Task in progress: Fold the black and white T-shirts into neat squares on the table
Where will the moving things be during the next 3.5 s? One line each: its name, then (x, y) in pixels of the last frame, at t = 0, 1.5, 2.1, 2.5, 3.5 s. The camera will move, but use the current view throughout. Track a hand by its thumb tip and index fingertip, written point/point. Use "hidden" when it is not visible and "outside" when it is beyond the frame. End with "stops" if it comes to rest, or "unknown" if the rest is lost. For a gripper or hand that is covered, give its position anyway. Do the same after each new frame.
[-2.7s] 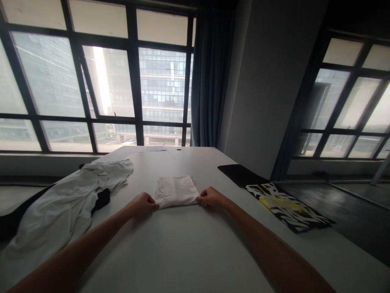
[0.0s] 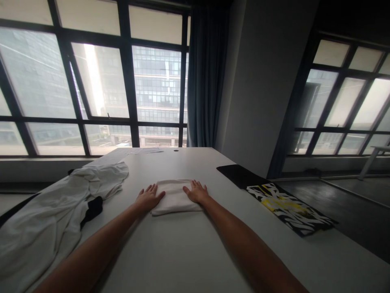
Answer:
small white T-shirt: (175, 197) (186, 190) hidden hidden (244, 175)
left hand: (164, 192)/(158, 185) (152, 202)/(151, 194) (153, 202)/(152, 196) (152, 202)/(152, 196) (103, 173)/(100, 180)
right hand: (183, 187)/(191, 181) (196, 178)/(200, 177) unknown

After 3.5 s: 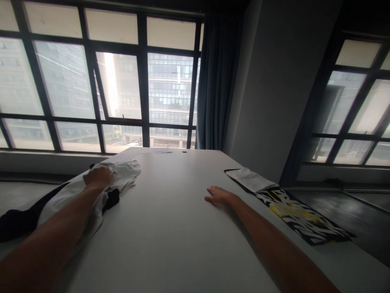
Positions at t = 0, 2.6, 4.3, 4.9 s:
large white T-shirt: (91, 195) (181, 201) (184, 190) (182, 194)
left hand: (122, 167)/(119, 173) (133, 184)/(128, 181) (153, 150)/(149, 154) (159, 179)/(157, 174)
right hand: (205, 199)/(206, 189) (234, 182)/(233, 178) (222, 160)/(223, 158) (203, 179)/(206, 175)

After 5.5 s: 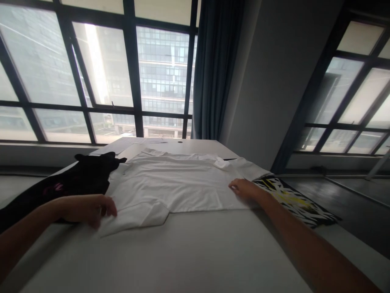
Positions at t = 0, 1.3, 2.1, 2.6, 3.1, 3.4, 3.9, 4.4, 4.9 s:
large white T-shirt: (180, 186) (184, 183) (185, 188) (187, 189) (185, 189) (186, 190) (183, 192) (184, 192) (188, 193)
left hand: (96, 222)/(114, 216) (122, 184)/(113, 195) unknown
right hand: (235, 191)/(229, 188) (250, 187)/(250, 187) (270, 197)/(262, 192) (176, 206)/(168, 197) (159, 168)/(160, 170) (172, 183)/(163, 179) (170, 175)/(169, 173) (172, 178)/(170, 172) (191, 171)/(191, 170)

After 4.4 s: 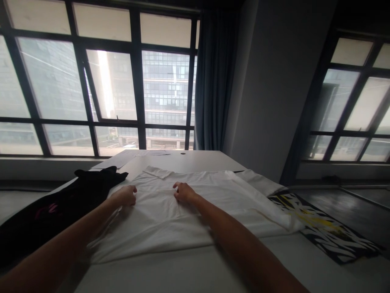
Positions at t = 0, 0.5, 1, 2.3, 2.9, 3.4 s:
large white T-shirt: (189, 212) (194, 212) (193, 211) (189, 217) (192, 217) (193, 219)
left hand: (133, 202)/(136, 194) (160, 178)/(161, 173) (160, 160)/(161, 159) (147, 197)/(147, 190) (141, 188)/(140, 189) (147, 196)/(147, 191)
right hand: (176, 195)/(173, 188) (196, 186)/(196, 185) (196, 185)/(197, 177) (207, 194)/(200, 188) (231, 176)/(227, 174) (253, 187)/(250, 185)

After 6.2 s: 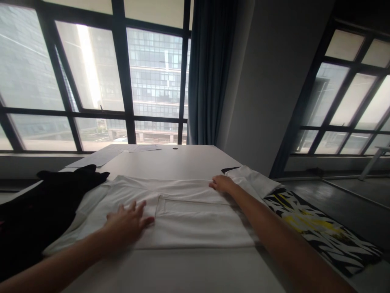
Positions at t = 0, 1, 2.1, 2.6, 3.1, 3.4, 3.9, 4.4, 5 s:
large white T-shirt: (174, 212) (189, 211) (167, 225) (162, 239) (164, 237) (160, 247) (150, 258) (144, 280) (149, 289)
left hand: (150, 215)/(147, 200) (165, 193)/(159, 185) (148, 217)/(143, 215) outside/(159, 291) outside/(151, 251) outside/(113, 289) outside outside outside
right hand: (210, 185)/(214, 184) (222, 206)/(227, 202) (204, 234)/(210, 230) (203, 275)/(200, 249) (208, 247)/(204, 238) (229, 255)/(207, 249) (208, 259)/(204, 257) outside outside/(228, 289)

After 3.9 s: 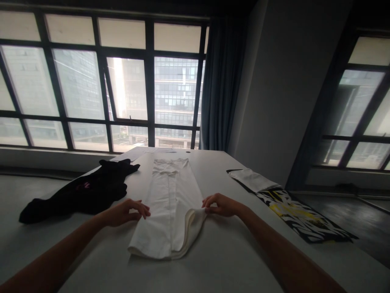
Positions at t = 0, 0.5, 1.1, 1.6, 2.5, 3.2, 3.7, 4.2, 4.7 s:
large white T-shirt: (172, 203) (170, 208) (173, 207) (173, 191) (173, 190) (172, 207) stops
left hand: (145, 217)/(146, 219) (134, 247)/(138, 241) (139, 239)/(138, 239) (151, 195)/(147, 188) (147, 210)/(149, 199) (150, 197)/(149, 187) (150, 181)/(149, 184) (164, 202)/(167, 196) (158, 205)/(155, 195)
right hand: (205, 212)/(203, 213) (206, 246)/(201, 235) (220, 236)/(215, 225) (197, 192)/(198, 187) (200, 205)/(195, 195) (196, 200)/(195, 189) (197, 191)/(200, 189) (188, 201)/(188, 193) (184, 209)/(184, 198)

